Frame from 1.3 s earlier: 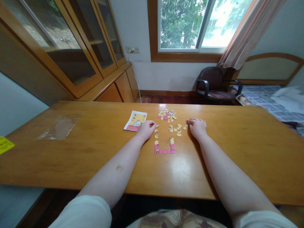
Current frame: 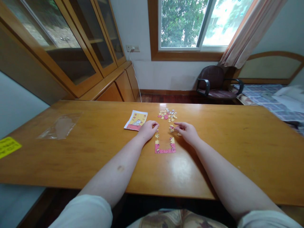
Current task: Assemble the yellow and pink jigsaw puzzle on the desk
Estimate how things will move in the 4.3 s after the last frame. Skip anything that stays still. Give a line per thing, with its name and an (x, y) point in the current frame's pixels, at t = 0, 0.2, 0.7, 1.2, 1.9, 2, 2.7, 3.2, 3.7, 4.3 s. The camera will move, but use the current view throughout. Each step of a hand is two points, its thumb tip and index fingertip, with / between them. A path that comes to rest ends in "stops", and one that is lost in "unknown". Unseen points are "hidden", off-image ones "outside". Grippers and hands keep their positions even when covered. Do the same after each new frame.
left hand: (158, 125)/(158, 127) (158, 125)/(158, 127) (173, 144)/(169, 145) (174, 150)/(172, 146) (177, 162)/(175, 150) (176, 161)/(174, 148) stops
right hand: (175, 128)/(173, 124) (175, 128)/(174, 126) (174, 130)/(173, 127) stops

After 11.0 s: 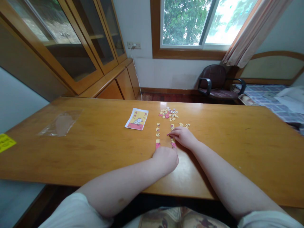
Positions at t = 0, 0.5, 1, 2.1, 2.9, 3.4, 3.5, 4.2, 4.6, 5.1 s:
yellow puzzle piece with red spot: (157, 129) (157, 129) (157, 129) (157, 129) (158, 129) (159, 128) (159, 129) stops
left hand: (176, 156)/(174, 147) (176, 156)/(174, 147) (176, 156)/(174, 147) (177, 156)/(173, 152) (162, 129)/(161, 129) (156, 131)/(157, 132) (157, 131)/(158, 131) (154, 127)/(157, 125) (154, 125)/(157, 124) (159, 130)/(161, 129)
right hand: (170, 136)/(168, 136) (170, 135)/(168, 136) (170, 135)/(168, 136) (173, 136)/(169, 137) (172, 133)/(170, 133) (166, 128)/(162, 128) (165, 128)/(160, 128) (163, 129)/(164, 129) (176, 115)/(176, 118) (190, 113)/(189, 116)

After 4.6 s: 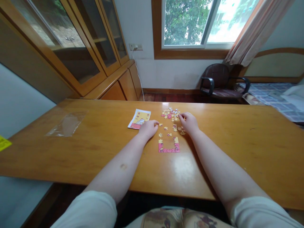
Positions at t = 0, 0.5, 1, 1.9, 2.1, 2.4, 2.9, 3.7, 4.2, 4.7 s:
small yellow puzzle piece: hidden (189, 128) (186, 128) (184, 130) (173, 137) (167, 141) stops
left hand: (157, 125)/(159, 124) (162, 130)/(163, 129) (162, 130)/(161, 130) (158, 122)/(157, 126) stops
right hand: (179, 115)/(178, 119) (192, 113)/(192, 116) (187, 129)/(185, 130) (186, 132)/(186, 132) (176, 136)/(175, 137) (168, 141)/(167, 142) (198, 120)/(193, 119) (191, 125)/(188, 124) (192, 125)/(194, 126) (194, 127)/(192, 126)

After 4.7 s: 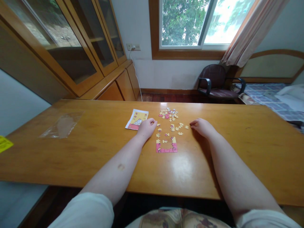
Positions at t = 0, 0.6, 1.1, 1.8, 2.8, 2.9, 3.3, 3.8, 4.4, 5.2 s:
yellow edge puzzle piece: (191, 125) (176, 130) (173, 131) stops
left hand: (156, 122)/(155, 126) (167, 133)/(168, 131) (168, 135)/(172, 133) stops
right hand: (191, 127)/(190, 126) (176, 131)/(175, 130) (174, 133)/(172, 130) (175, 132)/(175, 131) (176, 132)/(175, 132) (176, 132)/(175, 133) (175, 132)/(173, 129) (175, 132)/(173, 130) stops

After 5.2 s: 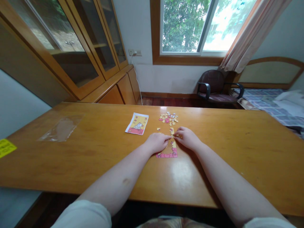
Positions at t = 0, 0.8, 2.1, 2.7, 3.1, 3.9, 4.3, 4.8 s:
left hand: (168, 141)/(172, 138) (168, 140)/(171, 138) (167, 140)/(170, 137) (166, 139)/(170, 136) (166, 140)/(170, 137) (163, 134)/(167, 131) stops
right hand: (175, 137)/(174, 136) (174, 136)/(174, 137) (176, 135)/(175, 136) (184, 129)/(182, 131) (190, 126)/(187, 127) (185, 129)/(182, 130) stops

